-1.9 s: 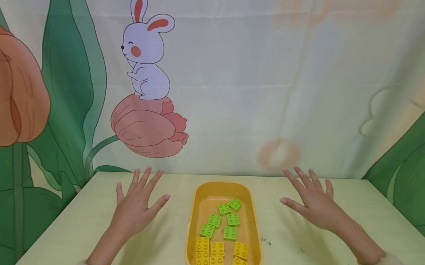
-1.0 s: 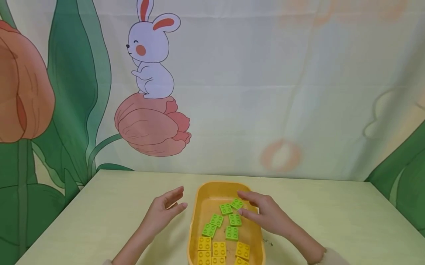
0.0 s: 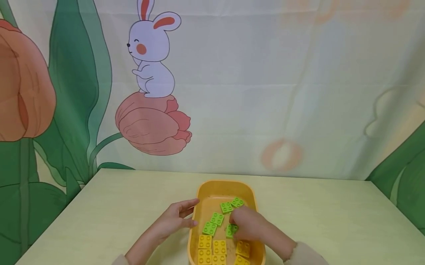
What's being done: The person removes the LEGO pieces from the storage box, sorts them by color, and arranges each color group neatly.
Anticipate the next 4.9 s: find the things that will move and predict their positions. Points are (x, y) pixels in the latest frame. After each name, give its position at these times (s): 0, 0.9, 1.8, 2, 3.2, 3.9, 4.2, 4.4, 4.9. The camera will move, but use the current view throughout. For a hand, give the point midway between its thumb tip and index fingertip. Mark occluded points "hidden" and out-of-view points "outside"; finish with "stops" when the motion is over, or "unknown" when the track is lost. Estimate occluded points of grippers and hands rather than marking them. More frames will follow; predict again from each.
green square LEGO brick: (231, 231) (237, 210) (269, 197) (268, 199) (266, 209) stops
right hand: (231, 226) (235, 205) (265, 192) (264, 194) (264, 199) (239, 201) (225, 205) (219, 207) (216, 213)

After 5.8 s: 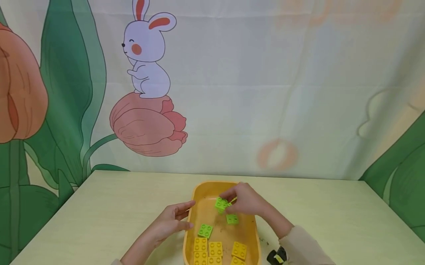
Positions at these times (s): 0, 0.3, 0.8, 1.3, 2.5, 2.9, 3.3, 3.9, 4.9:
green square LEGO brick: (222, 203) (237, 195) (263, 191) (276, 198) (276, 205) stops
right hand: (221, 199) (236, 191) (259, 186) (271, 192) (272, 200) (271, 195) (243, 197) (210, 217) (204, 225)

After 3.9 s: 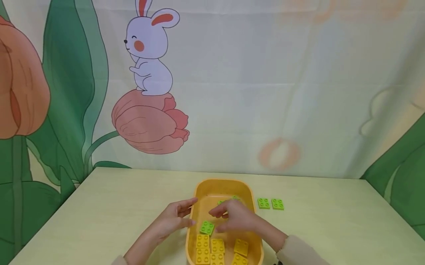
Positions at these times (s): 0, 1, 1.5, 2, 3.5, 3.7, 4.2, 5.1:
green square LEGO brick: (207, 227) (207, 228) (211, 226) (238, 203) (274, 218) stops
right hand: (212, 215) (206, 222) (212, 218) (236, 198) (271, 210) (271, 211) (270, 211) (242, 201)

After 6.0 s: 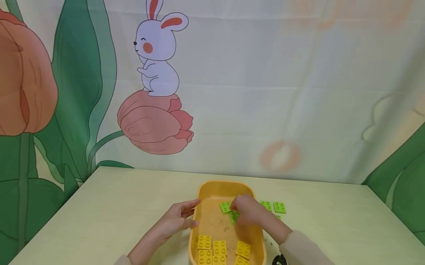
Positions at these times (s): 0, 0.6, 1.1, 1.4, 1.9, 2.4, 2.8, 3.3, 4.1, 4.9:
green square LEGO brick: (234, 217) (233, 216) (241, 202) (259, 199) (283, 198) (294, 205) (295, 209) stops
right hand: (236, 211) (233, 210) (239, 199) (255, 194) (277, 193) (287, 200) (289, 203) (290, 204) (284, 194) (238, 193)

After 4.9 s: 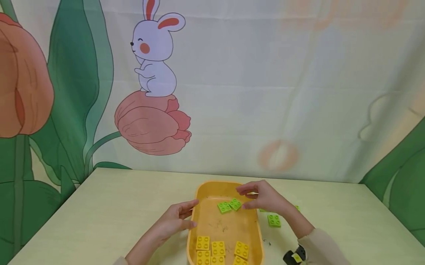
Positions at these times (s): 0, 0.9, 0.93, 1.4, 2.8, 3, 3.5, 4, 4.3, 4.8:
green square LEGO brick: (224, 208) (224, 207) (224, 207) (224, 207) (279, 198) (292, 198) (308, 205) stops
right hand: (236, 193) (222, 197) (222, 197) (224, 200) (274, 194) (286, 194) (301, 200) stops

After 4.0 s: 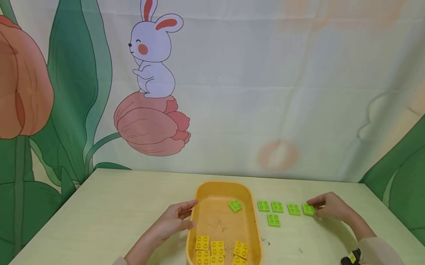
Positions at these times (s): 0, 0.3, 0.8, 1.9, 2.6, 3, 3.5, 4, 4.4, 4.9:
green square LEGO brick: (236, 206) (236, 206) (236, 206) (236, 206) (236, 206) (232, 206) (231, 206) (247, 199) (270, 202) (291, 213)
right hand: (303, 204) (303, 205) (303, 205) (252, 191) (232, 199) (231, 201) (230, 202) (242, 194) (263, 197) (282, 207)

